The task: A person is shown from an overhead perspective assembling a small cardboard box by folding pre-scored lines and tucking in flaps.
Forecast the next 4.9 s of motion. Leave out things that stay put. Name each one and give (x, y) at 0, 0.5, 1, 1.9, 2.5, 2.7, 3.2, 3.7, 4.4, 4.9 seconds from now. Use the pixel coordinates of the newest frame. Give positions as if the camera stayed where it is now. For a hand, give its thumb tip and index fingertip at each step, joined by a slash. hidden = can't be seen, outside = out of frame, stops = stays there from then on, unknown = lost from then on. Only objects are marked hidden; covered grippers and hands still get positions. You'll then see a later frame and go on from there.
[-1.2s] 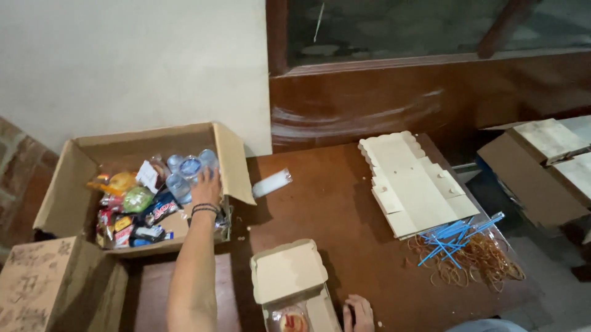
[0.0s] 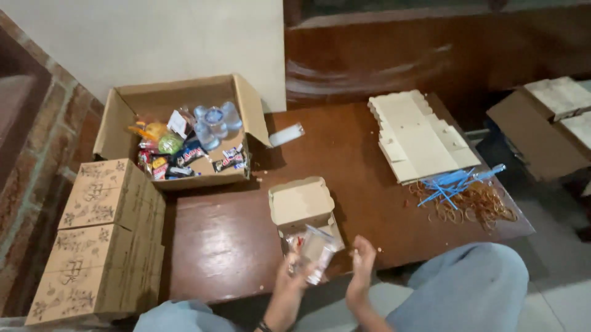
clear plastic water cup: (317, 254) (342, 235) (299, 227) (302, 229) (307, 225) stops
black and white snack bar packet: (228, 161) (228, 161) (228, 161) (228, 161) (228, 161) (228, 161) (228, 161) hidden hidden (315, 248)
left hand: (315, 262)/(308, 264) (311, 263)/(308, 249) (309, 270)/(305, 243) (311, 272)/(306, 244) (272, 228)/(268, 209) (250, 212)/(241, 201) (239, 163)/(234, 170) (236, 167)/(227, 156) (228, 170)/(234, 161) (308, 259)/(310, 243)
right hand: (355, 253)/(358, 239) (329, 236)/(358, 210) (303, 231)/(314, 218) (314, 237)/(324, 216) (347, 234)/(344, 227) (342, 241)/(341, 231) (343, 243)/(341, 233) (340, 246)/(341, 235) (342, 241)/(341, 234) (356, 230)/(350, 225)

